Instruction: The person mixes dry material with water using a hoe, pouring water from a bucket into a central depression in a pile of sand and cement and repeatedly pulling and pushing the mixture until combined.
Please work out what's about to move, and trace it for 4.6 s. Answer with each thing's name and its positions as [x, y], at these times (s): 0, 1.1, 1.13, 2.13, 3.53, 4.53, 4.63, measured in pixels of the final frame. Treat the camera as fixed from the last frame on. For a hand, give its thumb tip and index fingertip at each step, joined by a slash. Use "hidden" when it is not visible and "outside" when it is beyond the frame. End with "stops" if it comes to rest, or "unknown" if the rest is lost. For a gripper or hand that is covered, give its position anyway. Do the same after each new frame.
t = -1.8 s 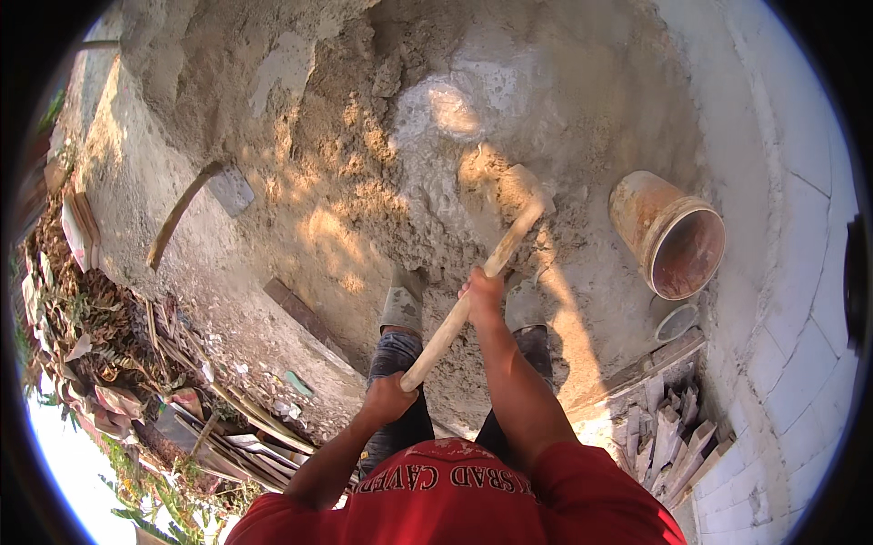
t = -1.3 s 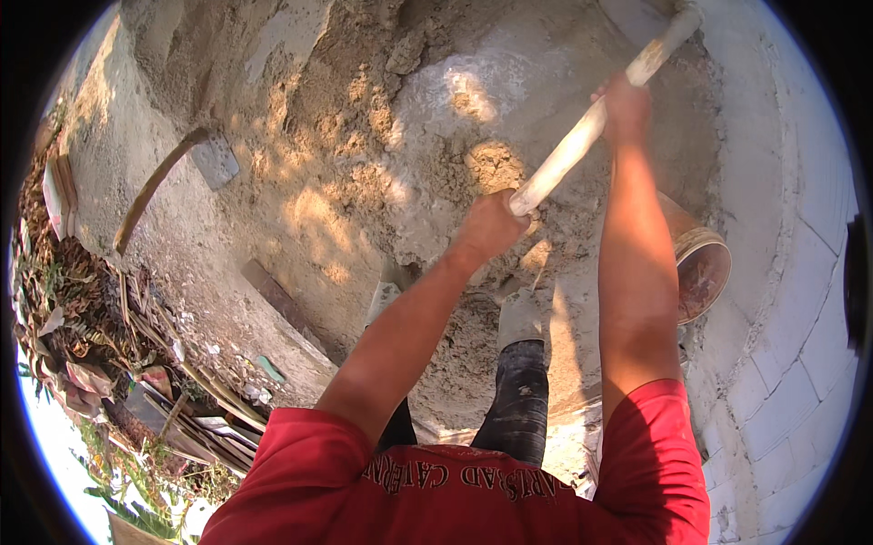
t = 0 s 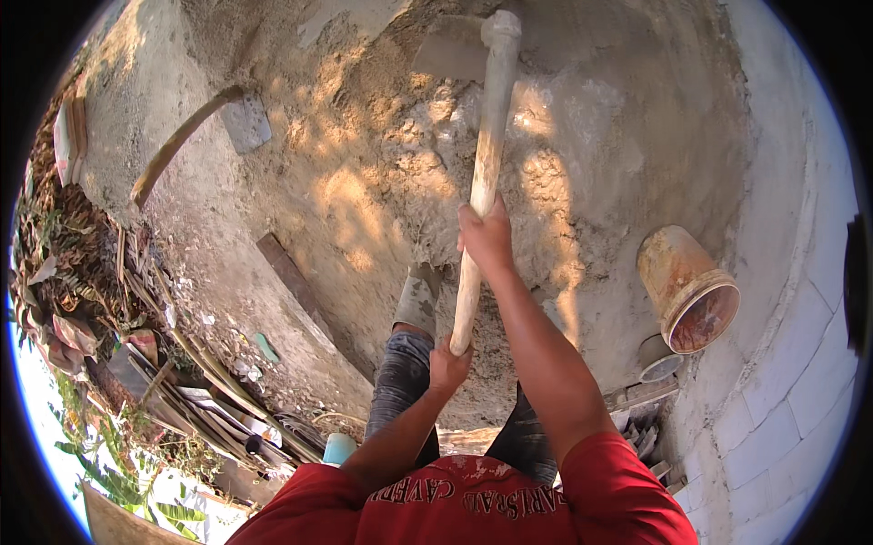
hoe with pale wooden handle: [487, 163] [610, 194] [601, 203] [495, 286] [488, 328] [470, 351] [438, 299]
left hand: [473, 325]/[459, 323] [544, 329]/[532, 320] [533, 346]/[520, 337] [487, 415]/[479, 413] [445, 450]/[437, 445] [479, 475]/[476, 467] [468, 442]/[464, 433]
right hand: [462, 184]/[475, 175] [593, 193]/[614, 195] [579, 209]/[600, 211] [486, 293]/[502, 285] [459, 356]/[474, 352] [460, 364]/[475, 353] [434, 334]/[447, 323]

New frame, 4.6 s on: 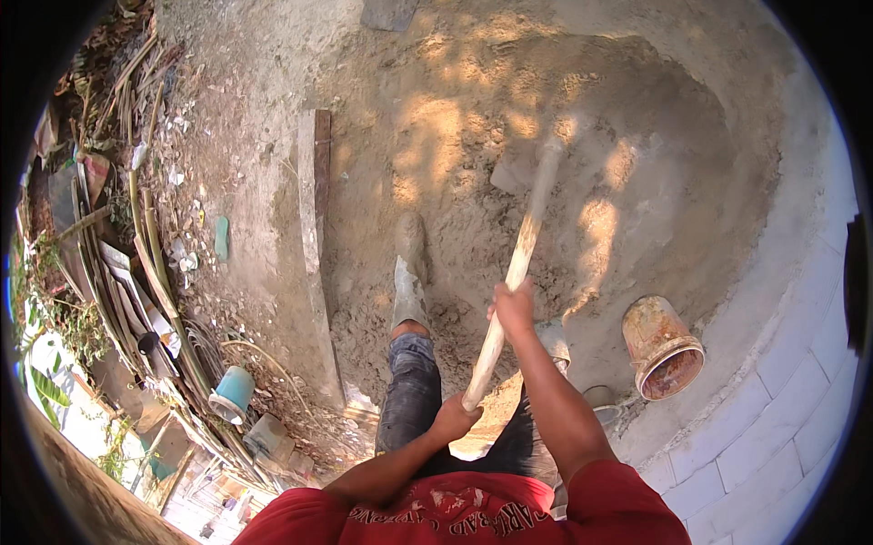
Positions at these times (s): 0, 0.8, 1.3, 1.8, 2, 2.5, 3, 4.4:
hoe with pale wooden handle: [524, 252] [548, 337] [567, 271] [475, 403] [554, 372] [564, 333] [521, 390] [616, 291]
left hand: [484, 408]/[475, 400] [482, 454]/[474, 439] [536, 392]/[530, 385] [416, 489]/[406, 475] [480, 469]/[471, 453] [506, 430]/[499, 425] [451, 474]/[446, 465] [539, 381]/[538, 368]
right hand: [503, 282]/[515, 279] [525, 345]/[538, 342] [559, 271]/[572, 269] [462, 399]/[464, 400] [541, 369]/[549, 367] [555, 330]/[565, 330] [506, 384]/[510, 385] [609, 289]/[615, 291]

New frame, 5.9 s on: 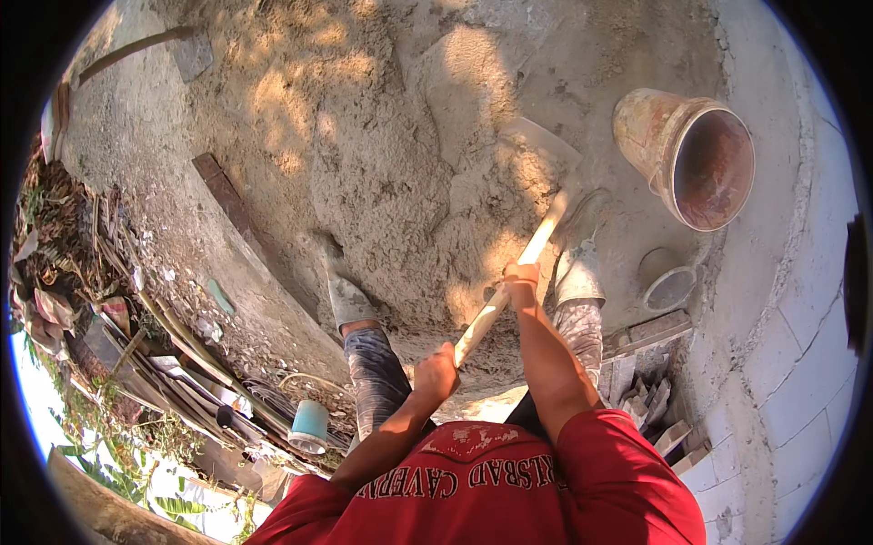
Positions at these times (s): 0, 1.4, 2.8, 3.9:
hoe with pale wooden handle: [528, 259] [426, 247] [373, 380] [453, 256]
left hand: [462, 359]/[460, 348] [394, 387]/[389, 381] [366, 492]/[363, 477] [397, 377]/[391, 367]
right hand: [531, 257]/[543, 260] [422, 261]/[445, 253] [359, 386]/[375, 379] [437, 268]/[452, 264]

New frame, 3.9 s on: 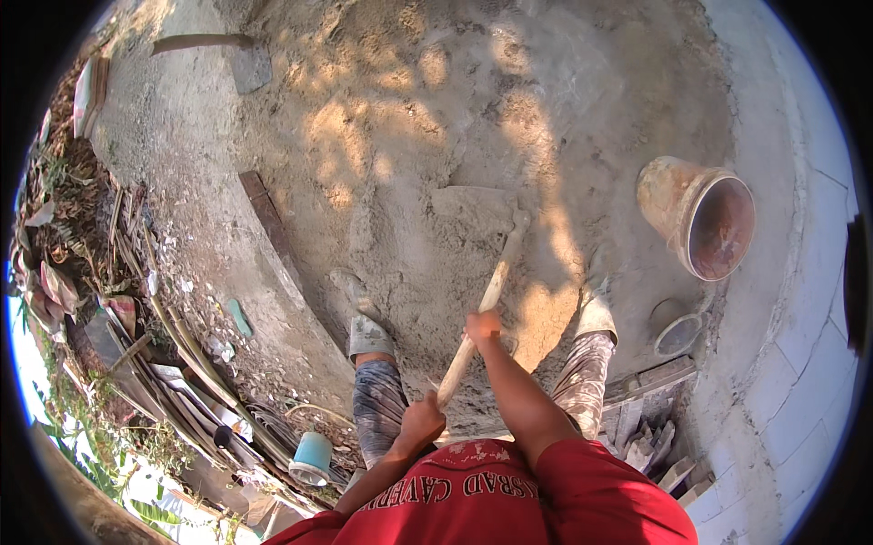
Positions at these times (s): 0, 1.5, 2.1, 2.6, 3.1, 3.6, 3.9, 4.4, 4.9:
hoe with pale wooden handle: [488, 302] [498, 368] [598, 204] [550, 36] [481, 5] [271, 47] [273, 88] [421, 153] [492, 97]
left hand: [436, 411]/[430, 402] [428, 468]/[417, 461] [388, 470]/[393, 436] [163, 403]/[165, 401] [524, 450]/[533, 455] [591, 343]/[595, 337] [534, 487]/[541, 478] [684, 353]/[685, 349] [519, 460]/[523, 450]
right hand: [471, 314]/[483, 311] [473, 379]/[481, 381] [571, 200]/[577, 204] [559, 110]/[575, 129] [510, 19]/[530, 5] [289, 10]/[273, 4] [309, 62]/[303, 37] [475, 118]/[490, 58] [583, 58]/[604, 11]

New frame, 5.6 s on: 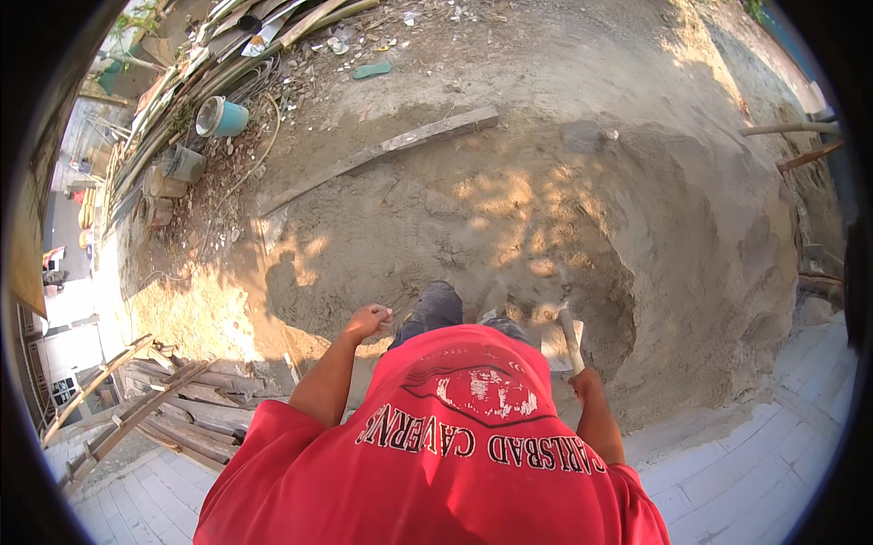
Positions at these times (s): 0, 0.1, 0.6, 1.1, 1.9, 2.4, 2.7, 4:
hoe with pale wooden handle: [577, 362] [561, 362] [567, 361] [579, 236] [463, 70] [392, 64] [387, 66] [389, 202]
left hand: [388, 312]/[387, 318] [365, 294]/[365, 300] [402, 256]/[400, 259] [379, 268]/[382, 277] [395, 259]/[407, 263] [549, 193]/[554, 191] [479, 195]/[483, 196] [553, 176]/[553, 174]
right hand: [565, 380]/[573, 384] [552, 382]/[559, 386] [557, 376]/[564, 383] [577, 257]/[587, 263] [480, 69]/[483, 62] [415, 51]/[411, 47] [409, 59]/[409, 50] [391, 175]/[376, 176]

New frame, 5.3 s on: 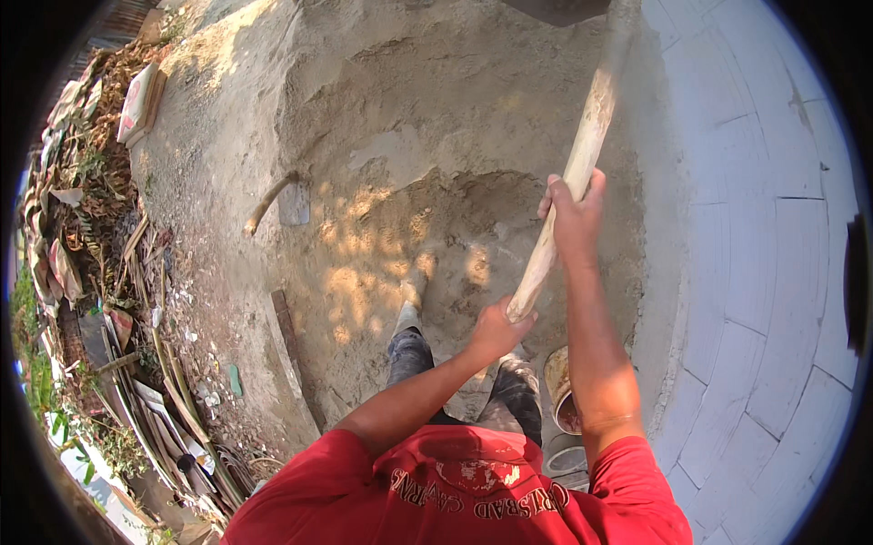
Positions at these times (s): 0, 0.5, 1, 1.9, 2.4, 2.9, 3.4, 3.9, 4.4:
hoe with pale wooden handle: [587, 147] [474, 253] [545, 177] [493, 179] [476, 299] [484, 255] [477, 244] [462, 307] [507, 243]
left hand: [534, 318]/[523, 306] [485, 363]/[479, 364] [519, 278]/[512, 277] [488, 291]/[481, 294] [473, 405]/[466, 409] [441, 330]/[432, 332] [422, 346]/[415, 342] [433, 406]/[425, 404] [459, 313]/[445, 313]
right hand: [557, 173]/[570, 170] [467, 259]/[473, 259] [533, 167]/[543, 170] [481, 178]/[491, 178] [465, 309]/[476, 305] [483, 250]/[490, 253] [460, 252]/[468, 253] [449, 322]/[461, 321] [511, 354]/[518, 352]

